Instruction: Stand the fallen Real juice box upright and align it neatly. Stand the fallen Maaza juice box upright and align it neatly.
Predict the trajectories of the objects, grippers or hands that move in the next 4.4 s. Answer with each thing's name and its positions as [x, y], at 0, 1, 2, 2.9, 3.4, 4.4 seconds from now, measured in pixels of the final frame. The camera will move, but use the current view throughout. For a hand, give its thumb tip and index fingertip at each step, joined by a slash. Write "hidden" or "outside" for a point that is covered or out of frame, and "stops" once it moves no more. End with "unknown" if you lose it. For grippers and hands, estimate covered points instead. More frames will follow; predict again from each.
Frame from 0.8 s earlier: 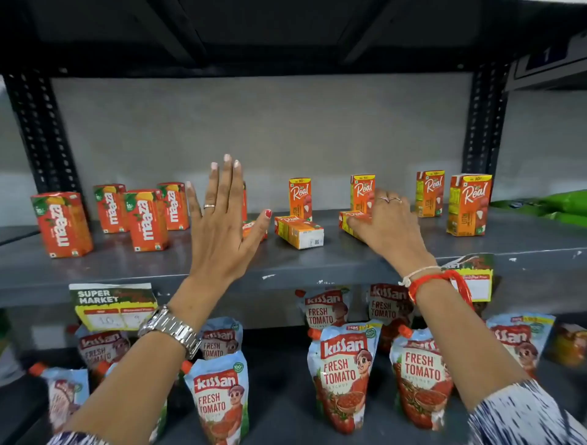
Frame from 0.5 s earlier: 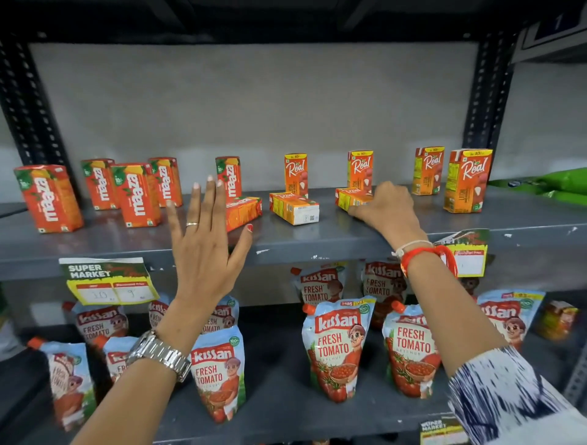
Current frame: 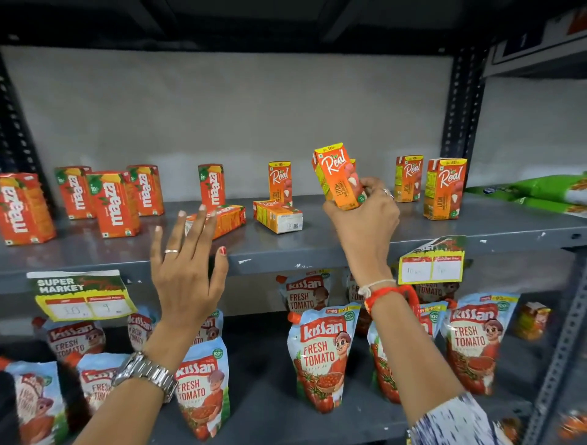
Real juice box: [338, 176] [367, 181] [360, 191] stops
Real juice box: [278, 217] [278, 217] [266, 213] [280, 175] [289, 191] [283, 195]
Maaza juice box: [218, 222] [218, 222] [218, 222] [218, 222] [218, 222] [198, 221]
left hand: [219, 242]/[206, 212] [220, 241]/[206, 213] [191, 247]/[173, 216] [190, 247]/[176, 217] [190, 246]/[176, 217] [61, 252]/[60, 225]
right hand: [328, 197]/[359, 181] [347, 196]/[375, 192] [267, 218]/[289, 214] [267, 197]/[297, 183] [265, 210]/[306, 189] [180, 218]/[219, 209]

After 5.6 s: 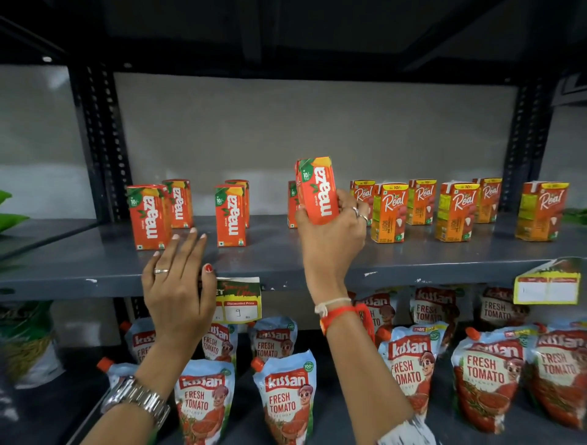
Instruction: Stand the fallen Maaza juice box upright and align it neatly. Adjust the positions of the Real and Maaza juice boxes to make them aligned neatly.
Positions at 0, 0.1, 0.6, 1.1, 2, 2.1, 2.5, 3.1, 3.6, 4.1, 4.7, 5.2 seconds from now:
Real juice box: [457, 212] [457, 212] [457, 212] [457, 212] [457, 212] [457, 212] [457, 212] [457, 212] [457, 212] [459, 211] [470, 212] [493, 213]
Real juice box: [390, 213] [390, 213] [390, 213] [390, 213] [390, 213] [390, 213] [390, 213] [390, 213] [390, 213] [386, 212] [386, 213] [423, 207]
Maaza juice box: [317, 190] [309, 201] [305, 213] stops
left hand: [205, 258]/[197, 234] [204, 259]/[197, 234] [206, 259]/[199, 235] [206, 260]/[199, 236] [156, 235]/[111, 205] [160, 231]/[104, 200] [179, 234]/[151, 215] [160, 209]/[116, 192] [320, 195]/[313, 188] [393, 227]/[374, 214] [396, 228]/[377, 215] [453, 181]/[433, 162]
right hand: [298, 204]/[334, 189] [292, 209]/[321, 201] [282, 222]/[320, 207] [283, 224]/[316, 211] [270, 205]/[294, 179] [234, 216]/[269, 188] [207, 231]/[242, 211] [215, 223]/[248, 202] [437, 202]/[459, 196] [434, 224]/[451, 205] [437, 222]/[455, 207] [557, 187]/[586, 176]

